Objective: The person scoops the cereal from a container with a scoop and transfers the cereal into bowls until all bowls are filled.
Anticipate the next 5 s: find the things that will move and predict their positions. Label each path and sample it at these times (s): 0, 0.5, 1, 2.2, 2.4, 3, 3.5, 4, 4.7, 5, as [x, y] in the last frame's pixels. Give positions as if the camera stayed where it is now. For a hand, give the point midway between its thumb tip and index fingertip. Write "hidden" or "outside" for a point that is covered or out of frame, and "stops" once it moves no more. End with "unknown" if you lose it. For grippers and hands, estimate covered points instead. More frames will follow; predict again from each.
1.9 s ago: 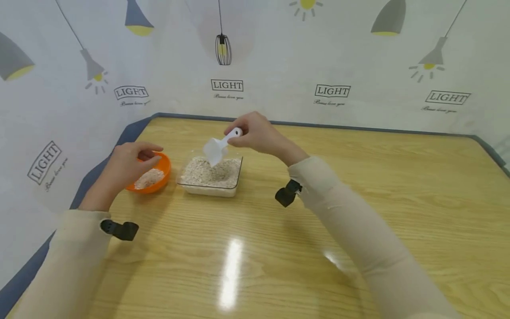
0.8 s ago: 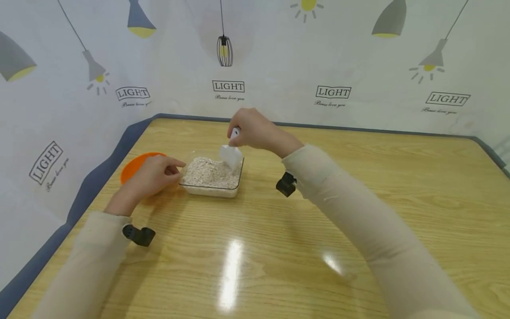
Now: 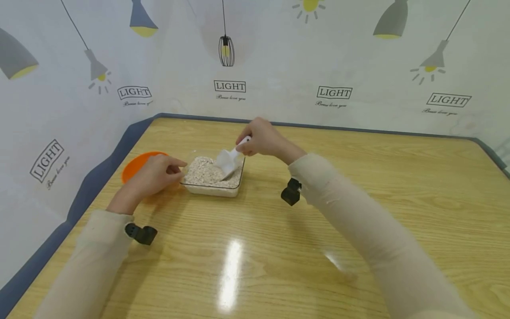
white plastic scoop: [229, 159] [225, 162] [225, 161] [213, 145] [203, 145] [183, 148] [171, 149] [163, 151] [163, 153] [170, 147]
left hand: [189, 170] [190, 169] [190, 170] [160, 164] [154, 163] [132, 166] stops
right hand: [238, 148] [239, 154] [244, 153] [236, 139] [228, 138] [207, 140] [193, 140] [180, 142] [172, 144] [182, 137]

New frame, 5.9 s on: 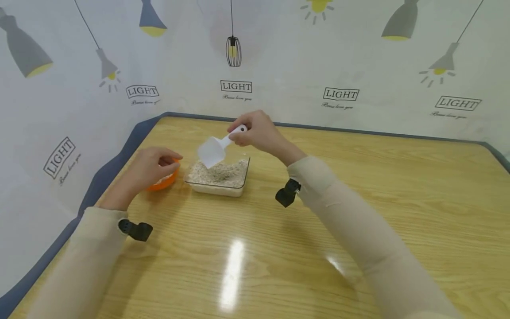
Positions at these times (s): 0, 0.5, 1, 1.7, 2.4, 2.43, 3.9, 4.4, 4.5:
white plastic scoop: [215, 149] [228, 157] [229, 159] [230, 158] [226, 161] [226, 161] [223, 155] [213, 147] [208, 148]
left hand: [184, 162] [192, 168] [194, 169] [194, 170] [194, 170] [194, 170] [191, 169] [171, 162] [167, 161]
right hand: [231, 136] [240, 146] [244, 151] [241, 148] [244, 156] [244, 156] [246, 154] [237, 148] [233, 148]

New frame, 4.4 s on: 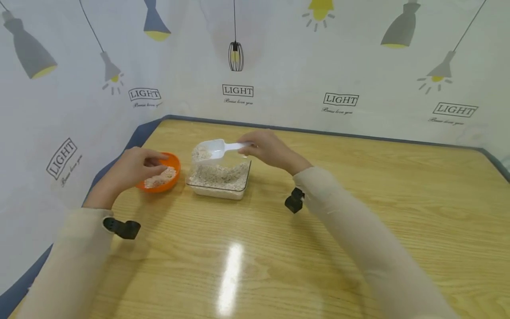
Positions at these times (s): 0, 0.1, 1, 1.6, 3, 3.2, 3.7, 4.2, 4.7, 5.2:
white plastic scoop: [214, 149] [210, 150] [188, 153] [183, 154] [178, 147] [176, 148] [185, 143] [212, 150] [230, 162] [229, 167]
left hand: [173, 164] [169, 163] [141, 167] [144, 168] [143, 168] [142, 168] [143, 162] [177, 161] [192, 170] [195, 171]
right hand: [238, 150] [234, 150] [212, 152] [205, 149] [191, 140] [190, 140] [202, 135] [229, 141] [243, 151] [244, 158]

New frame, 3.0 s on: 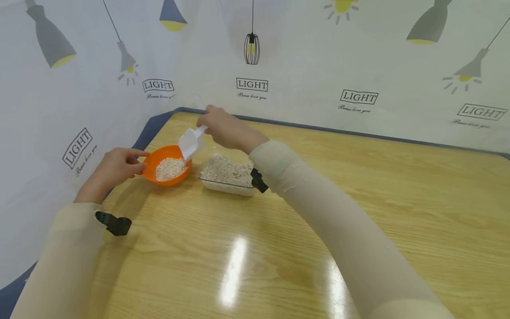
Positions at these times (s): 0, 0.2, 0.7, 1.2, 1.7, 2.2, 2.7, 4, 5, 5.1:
white plastic scoop: [191, 142] [190, 142] [199, 138] [226, 146] [243, 158] [242, 163] [236, 165] [237, 160] [227, 144] [221, 144]
left hand: [155, 161] [154, 161] [156, 155] [190, 155] [204, 165] [207, 166] [207, 166] [207, 166] [178, 155] [173, 154]
right hand: [205, 135] [204, 134] [216, 130] [243, 137] [257, 148] [257, 154] [251, 158] [257, 154] [247, 142] [242, 141]

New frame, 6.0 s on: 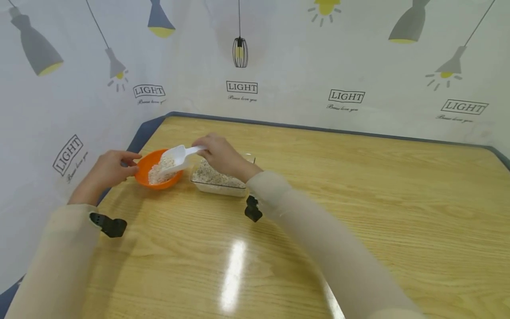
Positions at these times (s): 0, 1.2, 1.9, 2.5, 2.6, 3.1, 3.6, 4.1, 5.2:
white plastic scoop: [176, 158] [166, 164] [175, 157] [190, 148] [194, 147] [222, 151] [242, 159] [236, 161] [224, 164]
left hand: [148, 163] [147, 164] [148, 164] [157, 155] [164, 155] [194, 164] [199, 167] stops
right hand: [198, 151] [186, 157] [194, 150] [209, 143] [214, 142] [238, 145] [251, 152] [248, 155] [241, 158]

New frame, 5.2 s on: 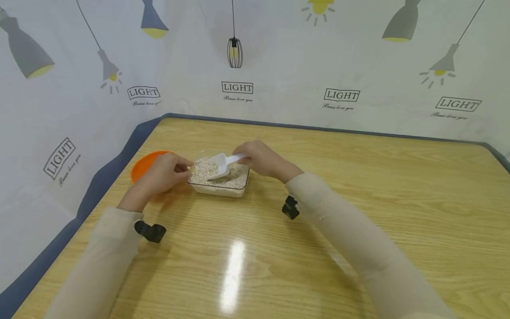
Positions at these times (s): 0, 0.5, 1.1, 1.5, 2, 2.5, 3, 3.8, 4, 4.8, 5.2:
white plastic scoop: [220, 165] [224, 159] [226, 152] [219, 149] [195, 149] [180, 149] [176, 150] [170, 153] [163, 158] [164, 152] [178, 145]
left hand: [197, 169] [196, 169] [189, 162] [175, 159] [153, 156] [145, 161] stops
right hand: [237, 159] [243, 155] [248, 151] [241, 148] [218, 148] [201, 148] [196, 147] [188, 149] [183, 152] [184, 147] [198, 142]

